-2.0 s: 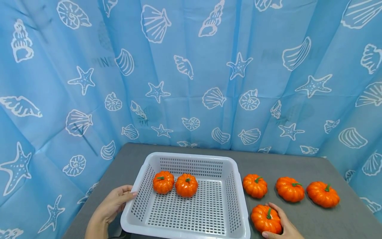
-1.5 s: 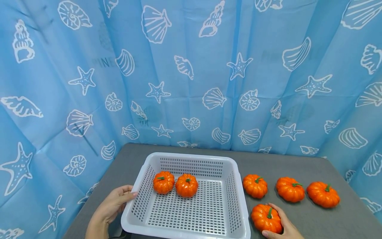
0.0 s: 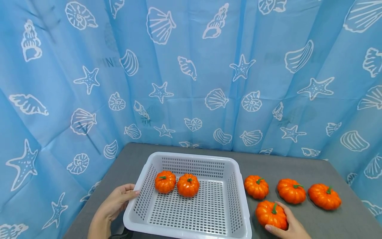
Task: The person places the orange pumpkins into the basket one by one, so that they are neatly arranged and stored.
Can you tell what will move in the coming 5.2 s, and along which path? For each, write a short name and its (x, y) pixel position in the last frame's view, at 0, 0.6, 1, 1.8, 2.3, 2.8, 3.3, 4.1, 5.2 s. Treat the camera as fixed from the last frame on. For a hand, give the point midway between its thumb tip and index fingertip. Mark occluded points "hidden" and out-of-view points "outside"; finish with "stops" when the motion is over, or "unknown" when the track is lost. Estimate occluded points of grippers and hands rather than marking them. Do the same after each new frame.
orange pumpkin: (272, 216) (268, 201) (254, 186) (217, 170) (211, 176) (211, 182) (211, 184) stops
right hand: (275, 211) (271, 198) (257, 183) (221, 170) (212, 180) (212, 185) (214, 183) (215, 183) (216, 186)

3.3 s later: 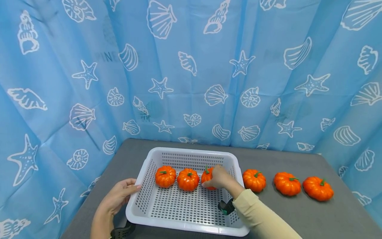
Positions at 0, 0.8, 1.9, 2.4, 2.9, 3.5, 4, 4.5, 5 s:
right hand: (214, 178) (215, 178) (216, 181) (219, 169) (233, 163) (290, 175) (336, 195) (329, 191) (326, 185)

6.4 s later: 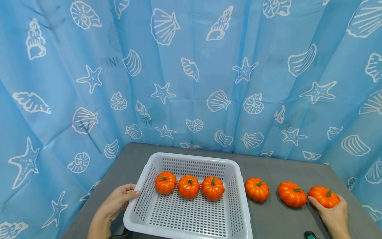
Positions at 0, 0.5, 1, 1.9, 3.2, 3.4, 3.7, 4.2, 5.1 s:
orange pumpkin: (324, 197) (325, 198) (328, 201) (328, 197) (302, 186) (299, 185) (293, 185) (278, 183) (258, 181)
right hand: (329, 197) (328, 195) (329, 198) (326, 194) (308, 182) (304, 182) (298, 181) (282, 180) (260, 179)

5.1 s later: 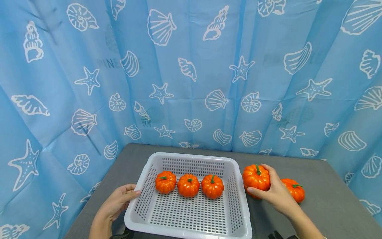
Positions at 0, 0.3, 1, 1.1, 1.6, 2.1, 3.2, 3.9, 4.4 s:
orange pumpkin: (257, 178) (252, 177) (242, 174) (241, 174) (234, 173) (224, 172) (205, 169) (190, 175) (176, 184)
right hand: (259, 176) (254, 175) (244, 172) (243, 171) (236, 170) (226, 169) (206, 168) (192, 174) (177, 183)

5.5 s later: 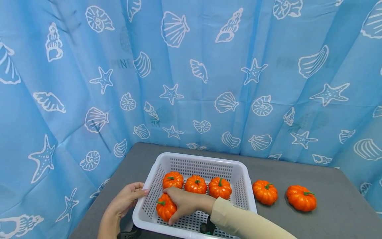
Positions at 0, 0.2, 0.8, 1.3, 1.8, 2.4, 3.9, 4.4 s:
right hand: (169, 207) (168, 208) (167, 209) (169, 210) (170, 211) (174, 205) (320, 198) (313, 196)

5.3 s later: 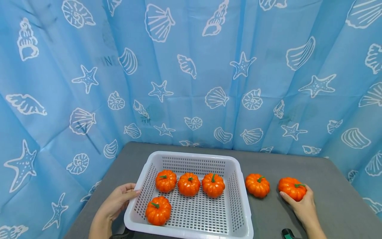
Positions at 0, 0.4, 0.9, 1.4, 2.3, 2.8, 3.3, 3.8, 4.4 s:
orange pumpkin: (292, 189) (293, 189) (292, 188) (290, 184) (272, 174) (246, 160) (220, 158) (203, 165) (194, 180)
right hand: (299, 187) (299, 187) (297, 186) (294, 182) (277, 170) (251, 157) (225, 156) (207, 163) (197, 179)

